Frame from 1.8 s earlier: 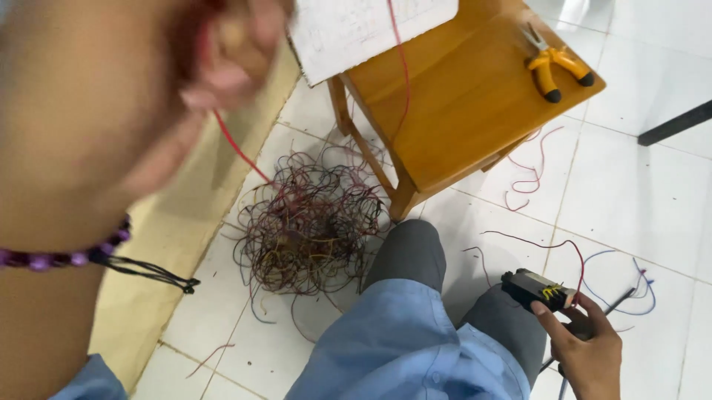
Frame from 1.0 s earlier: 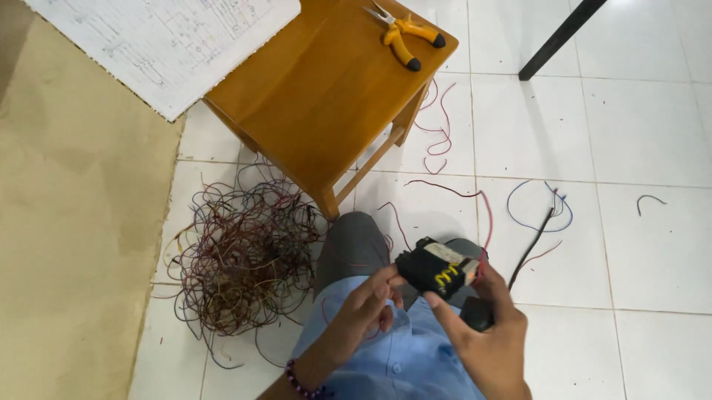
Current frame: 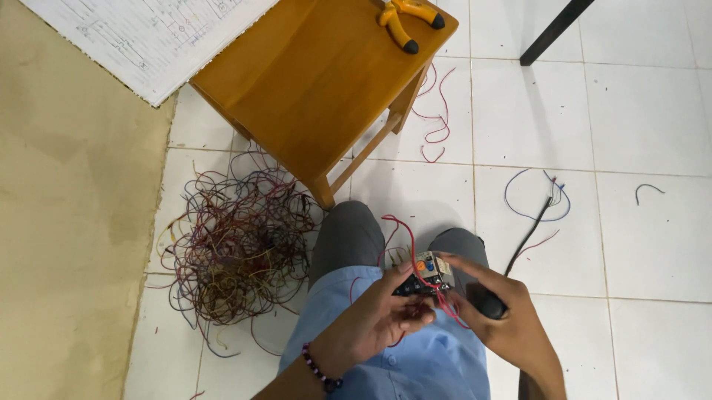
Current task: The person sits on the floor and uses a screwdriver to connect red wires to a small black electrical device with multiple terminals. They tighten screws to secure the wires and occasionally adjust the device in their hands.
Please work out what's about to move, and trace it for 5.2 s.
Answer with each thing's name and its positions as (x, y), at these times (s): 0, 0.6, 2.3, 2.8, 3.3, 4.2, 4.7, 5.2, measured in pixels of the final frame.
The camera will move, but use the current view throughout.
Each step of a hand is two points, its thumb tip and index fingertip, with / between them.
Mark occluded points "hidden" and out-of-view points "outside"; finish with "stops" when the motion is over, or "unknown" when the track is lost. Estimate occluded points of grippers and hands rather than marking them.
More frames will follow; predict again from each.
black electrical contactor with terminals: (425, 274) (400, 272) (430, 334) (396, 239) (378, 199) (306, 160) (305, 158) (272, 160)
green-handled screwdriver: (485, 304) (459, 309) hidden hidden (520, 375) (546, 312) (612, 316) (648, 331)
long red wire: (373, 294) (359, 294) (383, 266) (447, 273) (417, 240) (504, 234) (587, 223) outside
left hand: (409, 259)/(426, 276) (401, 255)/(396, 281) (440, 381)/(430, 304) (384, 239)/(392, 249) (338, 187)/(378, 222) (270, 152)/(320, 136) (271, 144)/(308, 130) (250, 162)/(283, 141)
right hand: (448, 298)/(441, 261) (425, 292)/(423, 273) unknown

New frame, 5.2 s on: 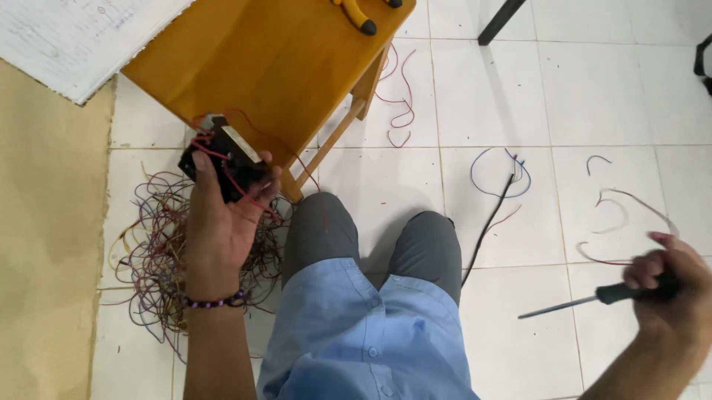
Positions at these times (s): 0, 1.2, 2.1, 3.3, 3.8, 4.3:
black electrical contactor with terminals: (226, 159) (409, 272) (388, 266) (395, 287) (394, 292) (395, 294)
green-handled screwdriver: (606, 294) (481, 301) (455, 310) (469, 320) (470, 321) (486, 317)
long red wire: (662, 217) (499, 220) (455, 235) (436, 269) (428, 274) (440, 261)
left hand: (198, 163)/(236, 136) (396, 263)/(441, 264) (390, 285)/(408, 249) (416, 304)/(413, 272) (418, 321)/(400, 288) (419, 321)/(389, 292)
right hand: (666, 252)/(654, 239) (514, 251)/(498, 253) (429, 293)/(430, 289) (474, 299)/(469, 294) (461, 300)/(458, 309) (451, 303)/(455, 302)

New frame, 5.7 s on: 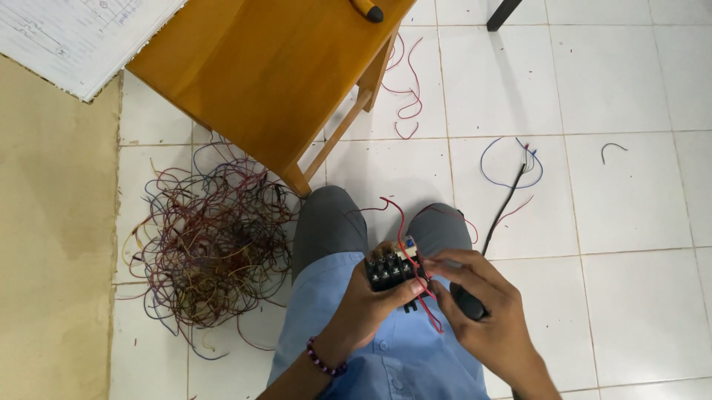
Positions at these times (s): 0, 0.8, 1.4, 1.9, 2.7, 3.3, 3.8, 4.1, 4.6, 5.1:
black electrical contactor with terminals: (396, 272) (392, 271) (388, 272) (396, 280) (394, 267) (395, 268) (423, 316) stops
green-handled screwdriver: (467, 302) (468, 305) (463, 301) (464, 319) (469, 295) (599, 288) (546, 259) (514, 246) (488, 238) (491, 242)
long red wire: (434, 272) (426, 280) (426, 282) (429, 272) (423, 260) (441, 216) (459, 265) (449, 263) stops
left hand: (421, 283)/(415, 263) (419, 280)/(417, 267) (421, 286)/(421, 275) (419, 308)/(419, 263) (423, 275)/(419, 262) (427, 290)/(414, 260) (443, 346)/(439, 306) (441, 349)/(438, 312) (440, 346)/(443, 320) (441, 346)/(438, 319)
right hand: (432, 285)/(426, 270) (439, 286)/(439, 292) (439, 287)/(432, 284) (438, 296)/(438, 297) (439, 280)/(439, 276) (688, 271)/(676, 244) (626, 205)/(649, 138) (560, 189)/(568, 138) (492, 200)/(506, 158) (501, 195)/(511, 175)

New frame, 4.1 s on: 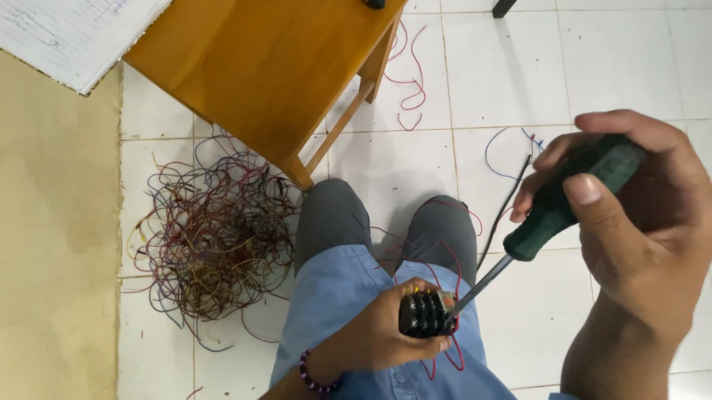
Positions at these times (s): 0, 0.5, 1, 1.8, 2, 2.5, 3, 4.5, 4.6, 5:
black electrical contactor with terminals: (427, 313) (426, 314) (427, 312) (424, 308) (423, 308) (420, 301) (424, 306) (415, 297) stops
green-handled screwdriver: (525, 241) (497, 232) (500, 236) (512, 252) (508, 255) (509, 243) (510, 255) (518, 254) (507, 263) (503, 264)
long red wire: (456, 258) (455, 263) (455, 258) (451, 259) (449, 256) (447, 254) (451, 255) (422, 244) stops
left hand: (447, 344)/(444, 307) (446, 341)/(449, 315) (447, 341)/(444, 313) (442, 337)/(438, 304) (441, 334)/(439, 307) (439, 327)/(437, 296) (440, 334)/(439, 302) (437, 305)/(440, 296) stops
right hand: (575, 181)/(584, 127) (501, 192)/(516, 150) (510, 188)/(521, 167) (574, 237)/(546, 216) (549, 230)/(537, 218) (533, 220)/(552, 178) (556, 237)/(550, 215) (566, 239)/(619, 165) (551, 255)/(602, 190) (539, 254)/(587, 202)

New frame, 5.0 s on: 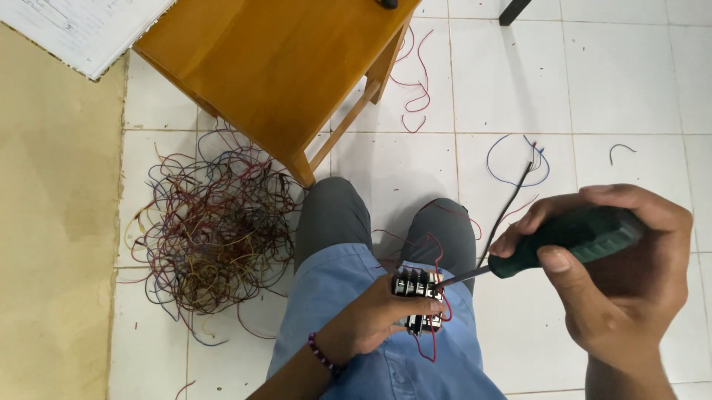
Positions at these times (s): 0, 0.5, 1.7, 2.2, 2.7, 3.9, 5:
black electrical contactor with terminals: (418, 298) (414, 292) (406, 286) (401, 289) (402, 279) (407, 287) (419, 300)
green-handled screwdriver: (512, 262) (505, 286) (644, 310) (484, 288) (466, 302) (492, 309) (482, 275)
long red wire: (423, 244) (420, 243) (420, 239) (424, 236) (438, 267) (473, 236) (456, 224)
left hand: (441, 307)/(442, 296) (437, 298)/(442, 279) (431, 290)/(434, 271) (425, 296)/(427, 293) (428, 285)/(425, 273) (434, 293)/(434, 285) (441, 303)/(443, 297)
right hand: (548, 254)/(598, 204) (527, 313)/(597, 271) (635, 333)/(631, 295) (445, 286)/(443, 284) (433, 298)/(429, 294) (475, 278)/(476, 272) (451, 282)/(456, 272)

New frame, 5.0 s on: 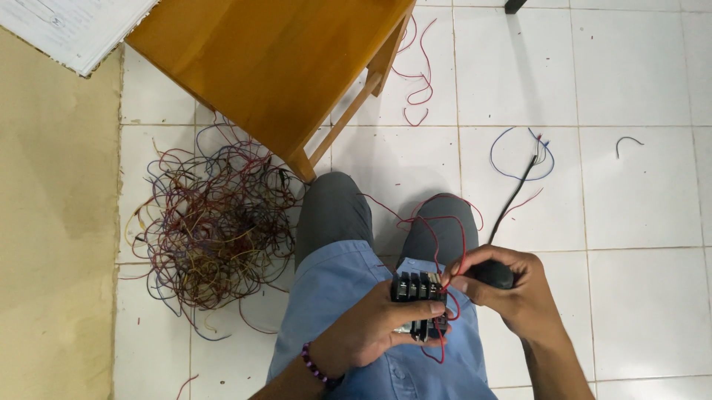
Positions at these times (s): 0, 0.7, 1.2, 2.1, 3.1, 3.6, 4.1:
green-handled screwdriver: (485, 278) (480, 281) (480, 281) (485, 286) (497, 287) (493, 297) (495, 303)
long red wire: (459, 224) (458, 225) (460, 225) (478, 228) (477, 223) (473, 224) (469, 224)
left hand: (443, 307)/(446, 299) (444, 306)/(450, 296) (445, 303)/(450, 292) (445, 301)/(449, 287) (448, 302)/(456, 283) (448, 301)/(445, 286) (447, 303)/(439, 282)
right hand: (453, 284)/(458, 274) (455, 278)/(458, 270) (455, 278)/(458, 270) (463, 278)/(468, 275) (463, 281)/(468, 279) (456, 287)/(464, 287) (456, 292)/(464, 292)

